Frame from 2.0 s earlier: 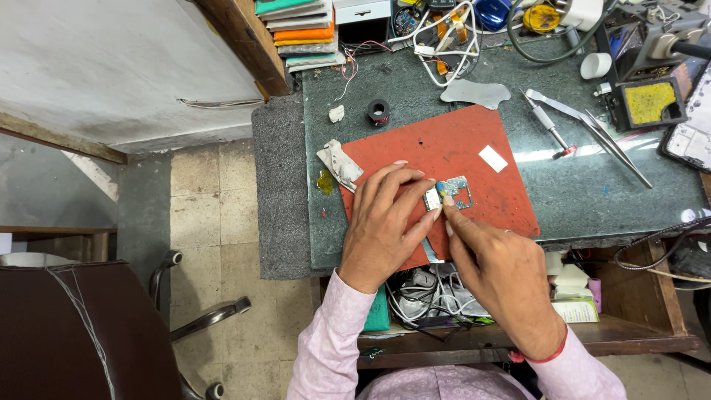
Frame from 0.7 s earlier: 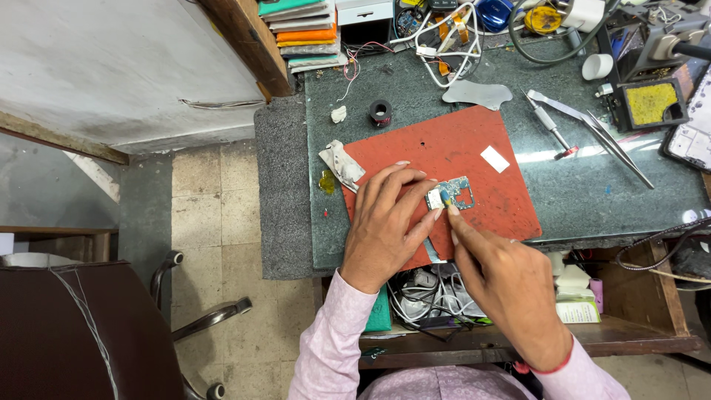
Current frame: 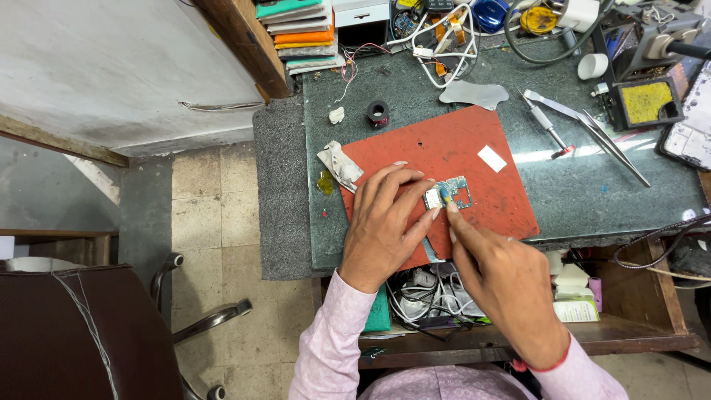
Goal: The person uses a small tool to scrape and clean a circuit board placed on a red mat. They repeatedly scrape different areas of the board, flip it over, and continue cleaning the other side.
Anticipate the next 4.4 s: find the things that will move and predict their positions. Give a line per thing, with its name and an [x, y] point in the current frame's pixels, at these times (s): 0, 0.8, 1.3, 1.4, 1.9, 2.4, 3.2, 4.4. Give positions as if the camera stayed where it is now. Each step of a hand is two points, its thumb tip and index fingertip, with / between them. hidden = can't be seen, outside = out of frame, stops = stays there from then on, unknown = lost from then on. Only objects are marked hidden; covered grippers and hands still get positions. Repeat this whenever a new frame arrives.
small blue-headed cleaning brush: [450, 203] [451, 200] [454, 193] [455, 196] [455, 195] [466, 212] [464, 214] [459, 205]
right hand: [456, 241]/[450, 208] [456, 236]/[451, 206] [458, 230]/[453, 197] [460, 233]/[454, 201] [460, 229]/[455, 199] [477, 247]/[469, 215] [466, 250]/[464, 219] [457, 242]/[459, 210]

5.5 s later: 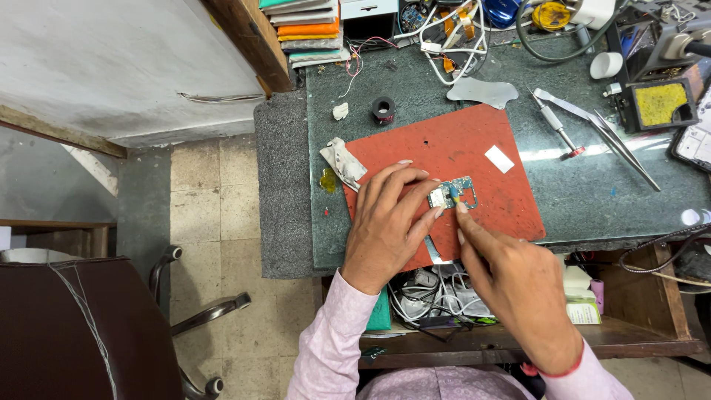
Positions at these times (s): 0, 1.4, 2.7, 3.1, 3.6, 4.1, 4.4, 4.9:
small blue-headed cleaning brush: [459, 203] [487, 170] [464, 181] stops
right hand: [466, 243]/[460, 210] [504, 165]/[494, 152] [502, 183]/[468, 178] [501, 187]/[467, 183] [507, 183]/[471, 176] [507, 182]/[472, 174] [507, 185]/[471, 176] [503, 191]/[464, 180]

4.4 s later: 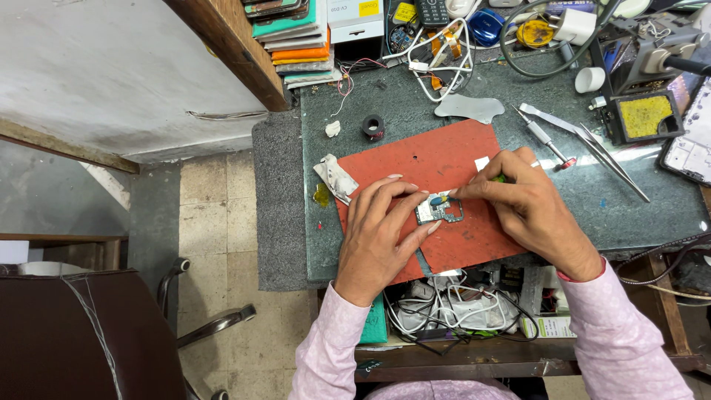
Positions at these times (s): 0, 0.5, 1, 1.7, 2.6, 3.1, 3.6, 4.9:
small blue-headed cleaning brush: [455, 196] [452, 197] [450, 200] [448, 204] stops
right hand: [496, 199]/[460, 191] [492, 205]/[453, 195] [475, 206]/[451, 199] [479, 208]/[450, 202] [473, 212]/[445, 199] [471, 213]/[446, 202] [460, 211]/[448, 204] [469, 213]/[445, 205]

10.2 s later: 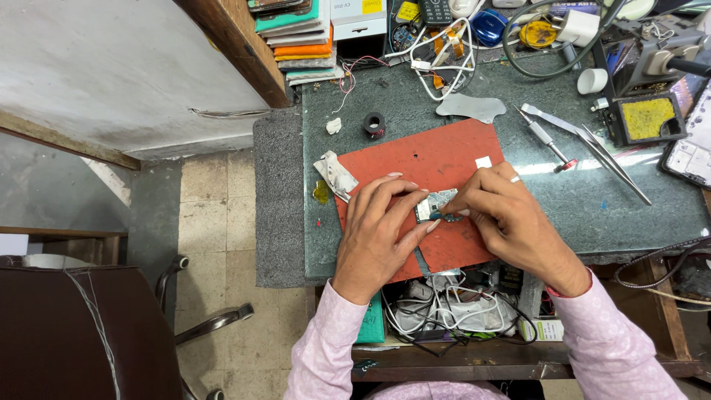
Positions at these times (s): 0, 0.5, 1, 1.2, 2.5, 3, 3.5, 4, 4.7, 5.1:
left hand: [434, 227]/[426, 192] [434, 228]/[426, 192] [435, 227]/[426, 191] [435, 227]/[425, 191] [433, 227]/[425, 192] [434, 227]/[425, 192] [435, 226]/[421, 192] [428, 221]/[422, 193] [419, 216]/[421, 193] [418, 215]/[421, 192]
right hand: [475, 212]/[452, 208] [477, 211]/[452, 206] [478, 209]/[450, 201] [477, 210]/[450, 203] [481, 209]/[453, 201] [474, 208]/[449, 199] [464, 229]/[457, 211] [450, 258]/[447, 221] [437, 258]/[439, 219] [435, 252]/[438, 214]

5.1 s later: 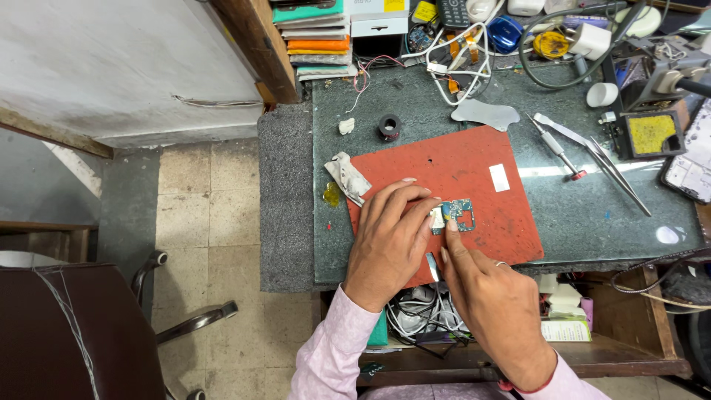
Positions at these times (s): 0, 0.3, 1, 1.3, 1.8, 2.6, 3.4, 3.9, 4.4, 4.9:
small blue-headed cleaning brush: [450, 221] [453, 236] [452, 224] [454, 239] [455, 236] [462, 218] [464, 227] [465, 227] [460, 229] [460, 218]
right hand: [445, 260]/[451, 222] [452, 279]/[454, 236] [453, 264]/[452, 225] [454, 281]/[455, 238] [455, 276]/[457, 234] [458, 256]/[460, 219] [461, 264]/[461, 228] [460, 265]/[461, 227] [454, 268]/[461, 225] [453, 256]/[460, 220]

